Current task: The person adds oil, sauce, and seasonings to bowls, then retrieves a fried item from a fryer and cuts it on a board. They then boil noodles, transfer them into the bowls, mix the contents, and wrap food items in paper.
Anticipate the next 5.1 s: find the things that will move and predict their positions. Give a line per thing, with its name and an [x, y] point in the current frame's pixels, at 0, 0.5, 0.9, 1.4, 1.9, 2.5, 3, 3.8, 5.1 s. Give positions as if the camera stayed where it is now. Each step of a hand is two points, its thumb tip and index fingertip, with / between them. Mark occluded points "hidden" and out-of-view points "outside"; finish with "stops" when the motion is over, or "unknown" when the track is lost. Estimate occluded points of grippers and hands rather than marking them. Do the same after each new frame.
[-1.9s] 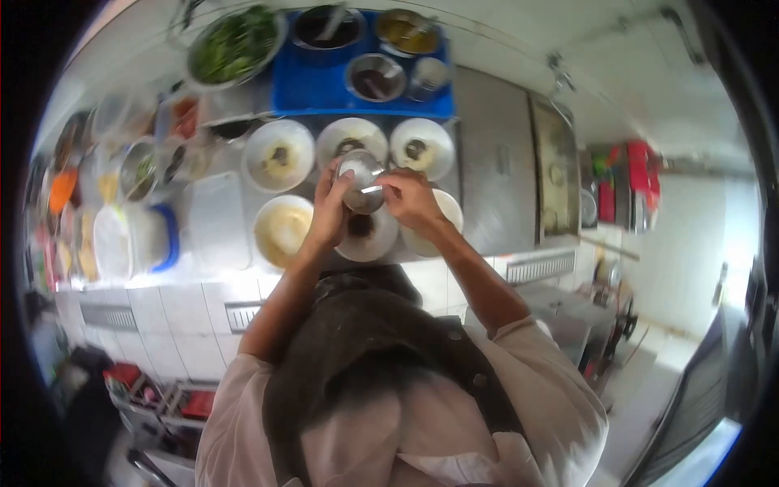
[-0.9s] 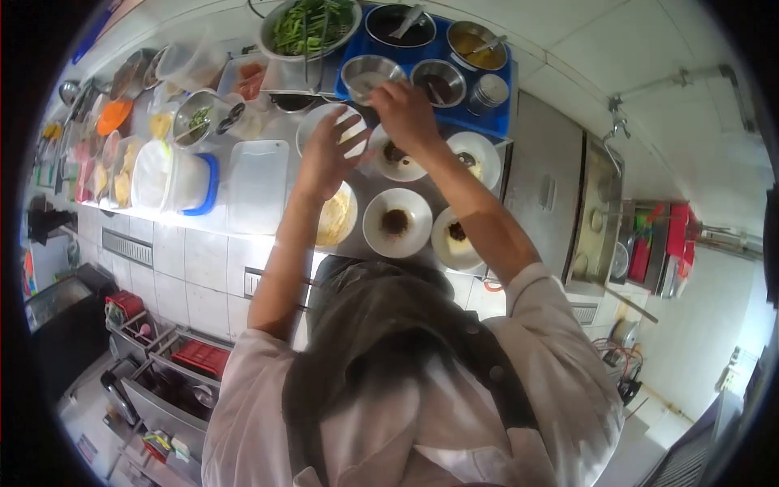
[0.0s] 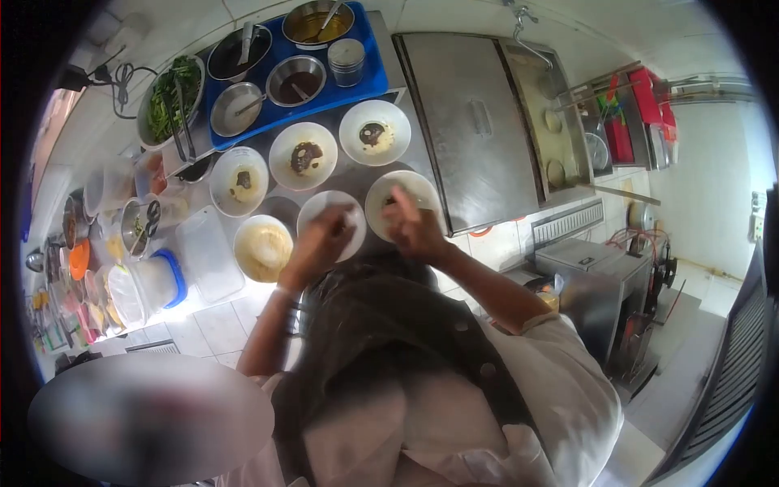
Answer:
wooden-handled noodle basket: [570, 178] [570, 178] [570, 178] [570, 178] [600, 181] [602, 175] [579, 142] [573, 165] [573, 165]
left hand: [345, 223]/[339, 201] [320, 301]/[322, 291] [307, 343]/[305, 326] [354, 281]/[353, 267] [447, 283]/[444, 278] [425, 284]/[426, 280] [473, 267]/[473, 263] [533, 238]/[536, 235] [605, 225]/[599, 223]
right hand: [386, 224]/[397, 185] [285, 309]/[267, 290] [407, 279]/[406, 277] [565, 230]/[572, 227] [610, 193]/[600, 196] [614, 196]/[607, 200] [603, 165]/[602, 162] [618, 346]/[617, 344] [630, 334]/[628, 331]

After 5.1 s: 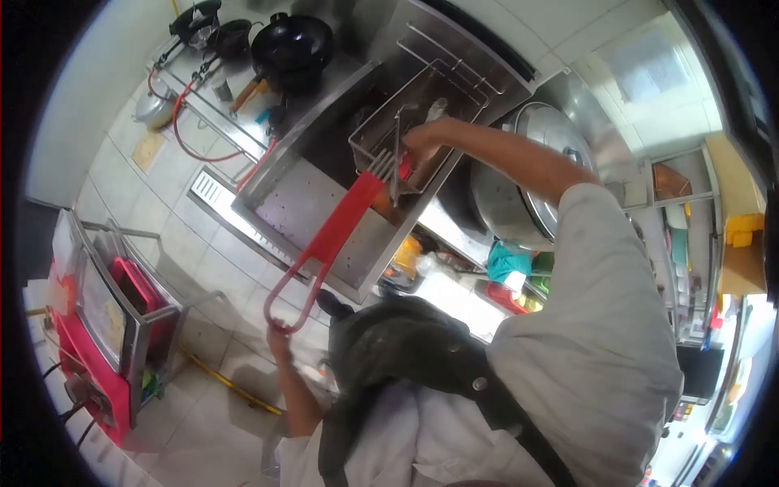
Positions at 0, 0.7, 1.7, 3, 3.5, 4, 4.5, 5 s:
red-handled metal tongs: [420, 140] [486, 133] [419, 176] hidden [382, 265] [394, 227] [370, 228] [317, 219]
orange fried cutlet: [385, 205] [385, 205] [390, 209] hidden [334, 267] [338, 252] [307, 224] [292, 215]
left hand: [278, 323]/[279, 320] [323, 349]/[322, 348] [343, 369]/[343, 368] [430, 380]/[423, 380] [458, 403]/[455, 400] [416, 406]/[414, 400] [410, 392]/[406, 391] [424, 397]/[424, 398]
right hand: [415, 171]/[402, 163] [522, 152]/[523, 149] [434, 170]/[432, 167] [397, 277]/[384, 269] [415, 267]/[407, 257] [433, 222]/[422, 216] [406, 226]/[396, 226] [340, 227]/[338, 234]

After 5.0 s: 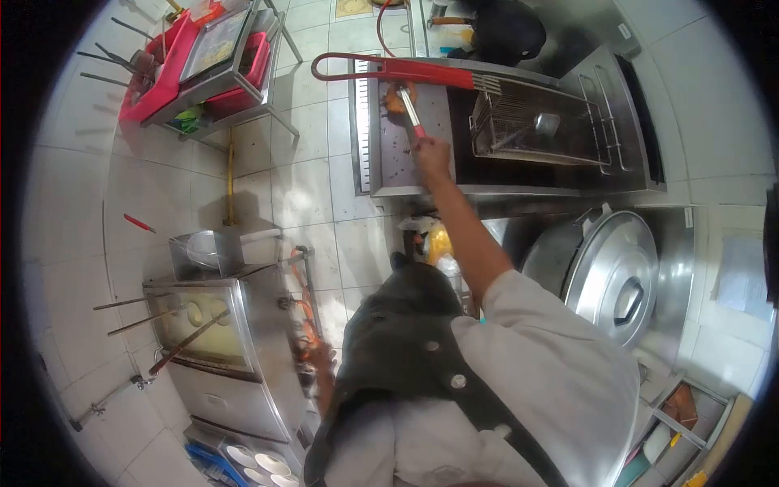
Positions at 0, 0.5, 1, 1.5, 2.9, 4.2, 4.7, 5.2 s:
red-handled metal tongs: [413, 116] [438, 157] [503, 416] [560, 434] [539, 424] [560, 415] [550, 428] [542, 438]
orange fried cutlet: [400, 99] [419, 136] [506, 371] [568, 409] [546, 408] [546, 408] [552, 421] [551, 434]
pink-handled kitchen knife: hidden hidden hidden [638, 444] [638, 444] [534, 446] [552, 441] [548, 441]
left hand: [329, 342]/[328, 344] [321, 342]/[324, 343] [379, 362]/[383, 358] [508, 419]/[515, 414] [559, 410]/[555, 407] [551, 417]/[560, 409] [537, 431]/[549, 423] [526, 444]/[541, 436]
right hand: [422, 138]/[415, 142] [452, 187]/[456, 181] [488, 444]/[490, 432] [537, 450]/[550, 447] [522, 447]/[525, 440] [525, 460]/[528, 454] [542, 454]/[546, 449] [535, 456]/[539, 453]

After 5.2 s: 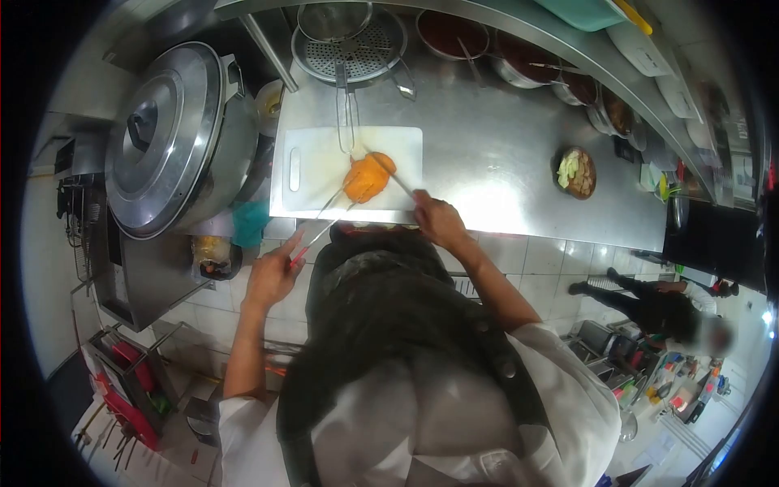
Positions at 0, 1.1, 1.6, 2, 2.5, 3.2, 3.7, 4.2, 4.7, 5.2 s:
red-handled metal tongs: [319, 222] [322, 218] [323, 217] [324, 214] [323, 219] [314, 214] [313, 210] [311, 204] [308, 209] [303, 207]
orange fried cutlet: [369, 177] [366, 177] [368, 177] [365, 174] [365, 173] [353, 163] [351, 163] [353, 160] [350, 161] [346, 157]
pink-handled kitchen knife: [397, 179] [370, 176] [369, 183] [369, 178] [373, 183] [359, 167] [352, 166] [363, 168] [353, 178] [345, 168]
left hand: [300, 264]/[301, 229] [297, 264]/[300, 236] [298, 262]/[301, 237] [303, 261]/[304, 237] [303, 262]/[303, 238] [297, 262]/[296, 236] [295, 256]/[293, 231] [295, 257]/[291, 232] [283, 257]/[284, 228] [279, 252]/[281, 222]
right hand: [421, 209]/[423, 198] [395, 210]/[398, 201] [387, 215]/[391, 207] [387, 205]/[392, 198] [391, 208]/[395, 204] [380, 196]/[385, 190] [372, 197]/[376, 192] [379, 196]/[385, 189] [364, 203]/[370, 193] [361, 196]/[365, 188]

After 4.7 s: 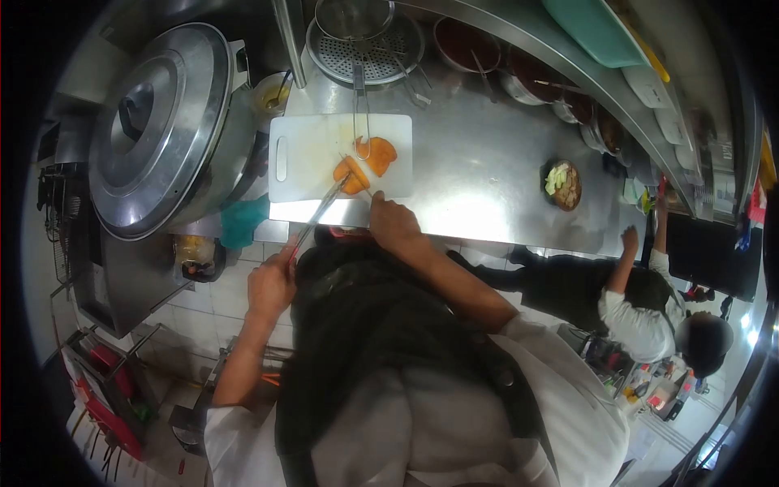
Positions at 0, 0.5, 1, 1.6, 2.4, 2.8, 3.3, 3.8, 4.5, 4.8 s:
red-handled metal tongs: [319, 214] [312, 211] [315, 208] [307, 212] [303, 207] [302, 212] [330, 180] [324, 173] stops
orange fried cutlet: [363, 166] [356, 162] [354, 157] [353, 156] [348, 152] [349, 150] stops
pink-handled kitchen knife: [364, 184] [354, 173] [353, 169] [346, 164] [340, 163] [336, 156] [373, 141] [364, 139] [365, 141] [370, 146]
left hand: [290, 264]/[293, 233] [284, 258]/[288, 227] [291, 257]/[292, 228] [286, 261]/[285, 230] [277, 252]/[280, 231] [280, 256]/[281, 229] [300, 231]/[302, 196] [296, 224]/[299, 191] stops
right hand: [376, 210]/[381, 200] [371, 202]/[375, 195] [369, 198]/[372, 190] [363, 198]/[368, 188] [357, 192]/[362, 189] [355, 187]/[358, 180] [395, 171]/[398, 165] [384, 162]/[385, 155] [384, 168]/[385, 158] [391, 171]/[391, 164]

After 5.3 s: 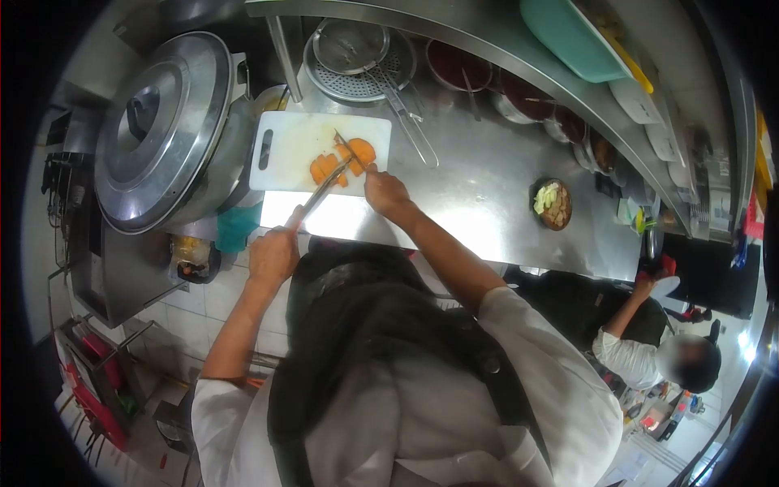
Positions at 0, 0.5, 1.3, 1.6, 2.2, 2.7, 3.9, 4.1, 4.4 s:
red-handled metal tongs: [321, 191] [320, 193] [331, 178] [326, 183] [316, 192] [326, 117] [347, 95] stops
pink-handled kitchen knife: [354, 155] [367, 172] [356, 140] [363, 147] [380, 142] [394, 76] [429, 136] [433, 145] [387, 140]
left hand: [293, 235]/[297, 205] [293, 239]/[297, 206] [298, 223]/[304, 195] [297, 225]/[302, 198] [300, 230]/[294, 201] [323, 159]/[304, 132] [364, 184]/[326, 159] [364, 173]/[325, 147] [365, 171]/[331, 141]
right hand: [373, 179]/[374, 175] [389, 196]/[392, 191] [377, 165]/[379, 162] [383, 176]/[384, 171] [391, 170]/[394, 164] [403, 88]/[399, 74] [453, 131]/[451, 119] [449, 172]/[449, 167] [405, 154]/[403, 140]

